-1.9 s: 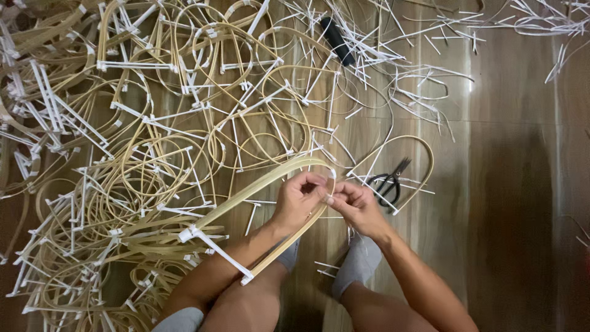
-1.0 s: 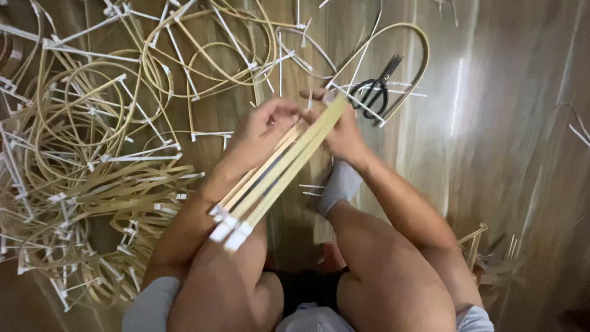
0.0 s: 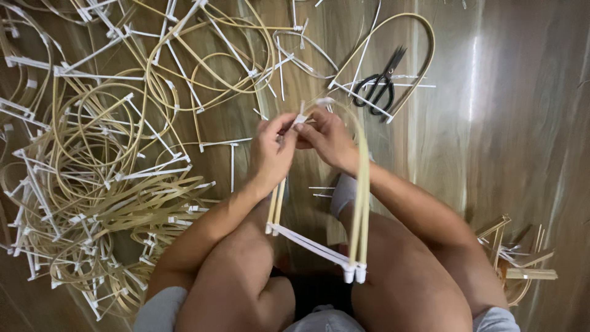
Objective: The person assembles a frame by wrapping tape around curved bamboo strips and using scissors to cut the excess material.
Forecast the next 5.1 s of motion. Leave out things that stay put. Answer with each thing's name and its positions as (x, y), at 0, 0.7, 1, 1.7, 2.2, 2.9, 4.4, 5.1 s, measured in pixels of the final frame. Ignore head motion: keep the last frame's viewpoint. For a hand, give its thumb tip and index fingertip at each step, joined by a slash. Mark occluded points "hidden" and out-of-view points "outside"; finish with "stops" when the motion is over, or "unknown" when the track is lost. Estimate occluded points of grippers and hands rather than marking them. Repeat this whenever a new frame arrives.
double bamboo arch frame with white tape: (323, 189) (337, 197) (365, 179) (407, 172) (414, 167) (385, 181) (311, 166) (332, 182)
black scissors: (381, 85) (381, 85) (381, 85) (381, 85) (381, 85) (381, 85) (381, 85) (365, 101)
left hand: (292, 131)/(295, 115) (298, 126)/(293, 125) (289, 125)/(287, 123) (301, 168)/(315, 162) (317, 174)/(330, 175) (303, 168)/(306, 169) (265, 136)/(283, 142) (312, 197)/(314, 198)
right hand: (299, 125)/(293, 119) (299, 136)/(296, 130) (305, 134)/(299, 133) (325, 156)/(318, 154) (328, 173)/(327, 174) (331, 157)/(325, 162) (334, 113)/(338, 111) (356, 111)/(378, 113)

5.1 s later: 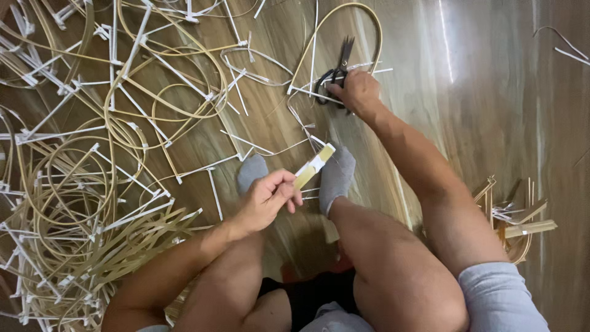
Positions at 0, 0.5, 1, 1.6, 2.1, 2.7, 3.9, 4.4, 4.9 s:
double bamboo arch frame with white tape: (312, 168) (296, 176) (266, 152) (258, 141) (244, 140) (203, 131) (216, 135) (218, 125) (224, 125)
black scissors: (336, 76) (339, 70) (349, 71) (324, 110) (305, 136) (313, 139) (348, 137) (391, 95) (385, 93)
left hand: (294, 187)/(298, 188) (279, 168)/(283, 178) (268, 184)/(264, 186) (256, 179)/(258, 184) (257, 184)/(256, 188) (257, 188)/(254, 182) (251, 193)/(252, 189) (170, 139)/(184, 147) (188, 122)/(199, 121)
right hand: (329, 88)/(353, 84) (335, 88)/(345, 87) (349, 91)/(357, 90) (331, 126)/(330, 105) (322, 154)/(318, 127) (331, 156)/(332, 132) (349, 145)/(349, 134) (391, 103)/(404, 103) (282, 176)/(271, 152)

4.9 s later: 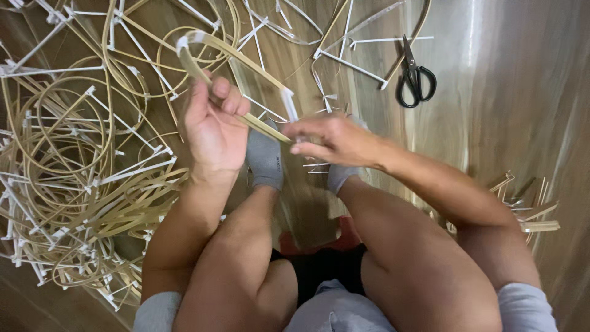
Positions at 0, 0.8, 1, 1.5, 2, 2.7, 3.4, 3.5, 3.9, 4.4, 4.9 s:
double bamboo arch frame with white tape: (235, 88) (265, 96) (276, 89) (271, 86) (169, 80) (159, 95) (254, 82) (254, 78) (195, 88) (204, 80) (212, 85)
long white tape strip: (373, 18) (373, 18) (373, 18) (373, 18) (373, 18) (373, 18) (373, 18) (373, 18) (373, 18) (373, 18) (357, 10)
left hand: (194, 80)/(207, 81) (230, 101)/(240, 102) (230, 96)/(243, 109) (215, 106)/(227, 117) (145, 142)/(159, 143) (130, 147)/(137, 137) (224, 109)/(243, 124) (225, 104)/(241, 112) (182, 124)/(196, 125) (195, 125)/(210, 134) (199, 127)/(213, 133)
right hand: (296, 153)/(285, 124) (291, 170)/(286, 163) (293, 168)/(285, 160) (281, 167)/(269, 155) (300, 256)/(278, 247) (263, 184)/(255, 173) (264, 160)/(260, 154) (261, 155)/(258, 150) (315, 101)/(302, 88) (333, 26)/(340, 17) (345, 33)/(346, 25)

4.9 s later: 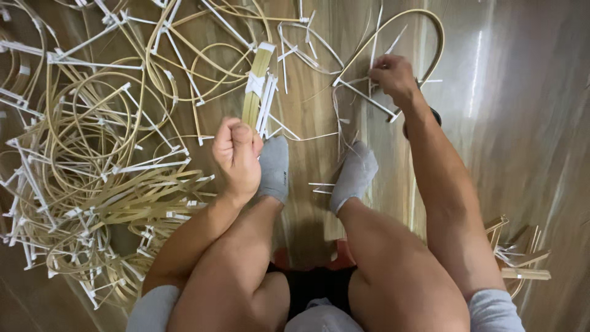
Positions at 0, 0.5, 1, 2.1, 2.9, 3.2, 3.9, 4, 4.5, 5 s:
double bamboo arch frame with white tape: (260, 92) (262, 94) (264, 94) (298, 96) (292, 98) (295, 99) (302, 107) (305, 109) (315, 128) (313, 127)
single bamboo arch with white crossbar: (392, 57) (422, 58) hidden hidden hidden hidden hidden hidden hidden hidden
long white tape strip: (387, 53) (500, 48) hidden (310, 131) (326, 139) (306, 137) (311, 142) (312, 141) (313, 137) (317, 138)
left hand: (241, 126)/(250, 134) (245, 126)/(254, 132) (244, 125)/(252, 131) (279, 135)/(288, 134) (272, 131)/(275, 140) (277, 132)/(278, 139) (284, 136)/(283, 142) (283, 136)/(283, 145) (282, 131)/(284, 144) (285, 132)/(288, 144)
right hand: (373, 71)/(374, 65) (487, 48)/(487, 53) (567, 115)/(562, 114) (316, 135)/(319, 138) (330, 148)/(336, 132) (316, 138)/(311, 133) (313, 145)/(318, 151) (314, 142)/(318, 150) (315, 137)/(313, 140) (321, 139)/(320, 143)

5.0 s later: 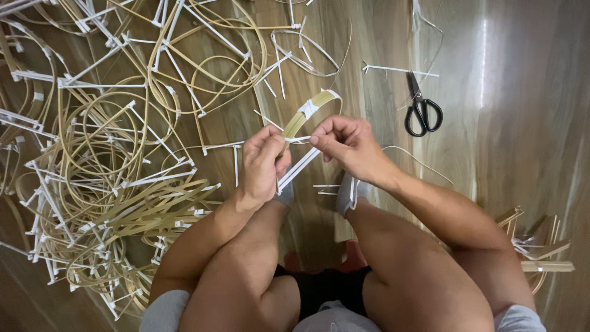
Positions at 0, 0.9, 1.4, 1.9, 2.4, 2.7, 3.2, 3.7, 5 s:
double bamboo arch frame with white tape: (306, 129) (328, 148) (325, 146) (296, 120) (299, 100) (299, 103) (290, 89) (211, 72) (355, 147)
long white tape strip: (309, 138) (300, 134) (294, 133) (281, 131) (279, 140) (280, 146) (290, 128) (300, 118) (320, 132)
left hand: (280, 137)/(283, 147) (301, 145)/(304, 157) (301, 144)/(311, 155) (306, 152)/(309, 152) (282, 124)/(286, 135) (284, 130)/(286, 139) (271, 114)/(272, 127) (190, 101)/(201, 119) (322, 156)/(330, 164)
right hand: (314, 140)/(314, 143) (298, 123)/(299, 126) (289, 125)/(288, 126) (303, 150)/(294, 131) (312, 162)/(314, 161) (317, 158)/(316, 157) (320, 147)/(318, 143) (481, 67)/(505, 49) (313, 115)/(312, 110)

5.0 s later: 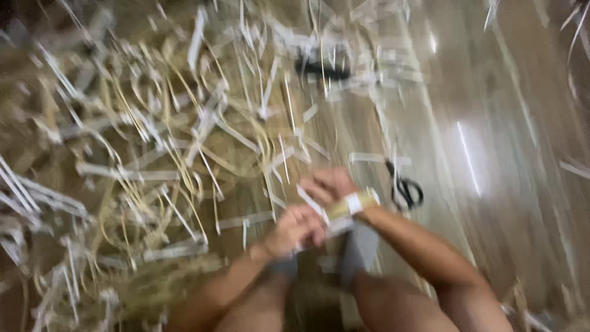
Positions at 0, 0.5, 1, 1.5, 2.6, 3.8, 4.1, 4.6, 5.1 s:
double bamboo arch frame with white tape: (341, 212) (288, 176) (261, 169) (307, 184) (315, 188) (313, 195) (321, 203) (350, 220) (295, 190)
long white tape strip: (312, 201) (282, 198) (314, 193) (321, 192) (382, 186) (401, 190) (393, 188) (315, 208) (299, 209)
left hand: (316, 221)/(323, 228) (300, 207)/(303, 203) (299, 202)/(296, 200) (295, 207)/(304, 216) (304, 199)/(309, 211) (297, 208)/(307, 217) (300, 214)/(308, 226) (328, 230)/(332, 246) (307, 220)/(315, 210)
right hand: (305, 187)/(304, 185) (308, 204)/(298, 184) (319, 215)/(314, 216) (322, 209)/(319, 207) (329, 210)/(323, 193) (316, 201)/(316, 200) (315, 209)/(311, 205) (309, 192)/(313, 191) (329, 228)/(320, 206)

